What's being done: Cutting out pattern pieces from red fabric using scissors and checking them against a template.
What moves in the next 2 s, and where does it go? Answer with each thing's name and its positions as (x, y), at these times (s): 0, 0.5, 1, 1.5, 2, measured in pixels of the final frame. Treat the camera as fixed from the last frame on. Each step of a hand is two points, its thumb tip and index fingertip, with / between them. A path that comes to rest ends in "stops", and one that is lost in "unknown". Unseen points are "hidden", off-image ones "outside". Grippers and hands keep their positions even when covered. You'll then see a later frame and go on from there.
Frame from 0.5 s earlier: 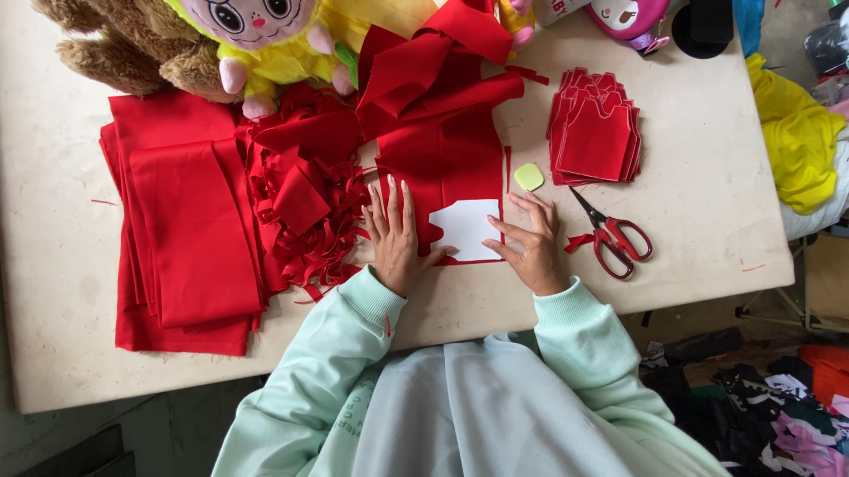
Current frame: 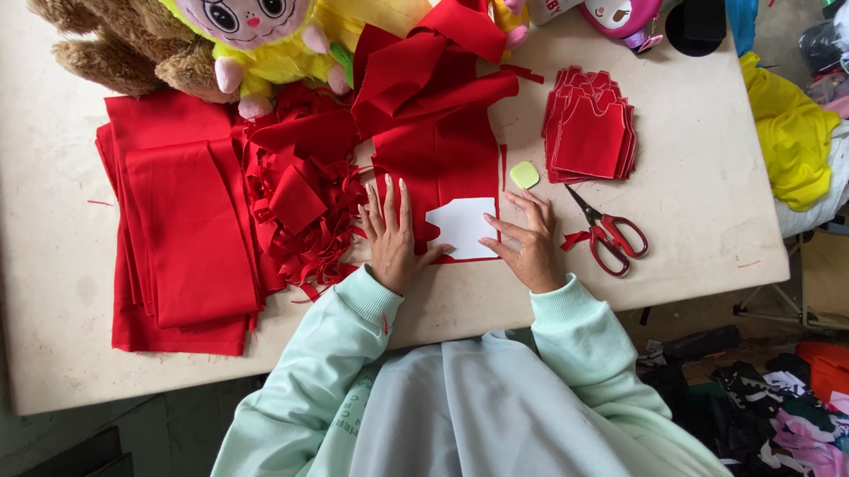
yellow-green tailor's chalk: (524, 175) (524, 175) (524, 175) (521, 174) (507, 199)
left hand: (454, 246)/(406, 184) (448, 246)/(456, 218) (462, 246)/(474, 241) (483, 251)/(483, 231) (483, 253)/(482, 232)
right hand: (480, 239)/(484, 215) (497, 227)/(491, 208) (485, 232)/(486, 216) (517, 188)/(522, 165) (510, 194)/(507, 190)

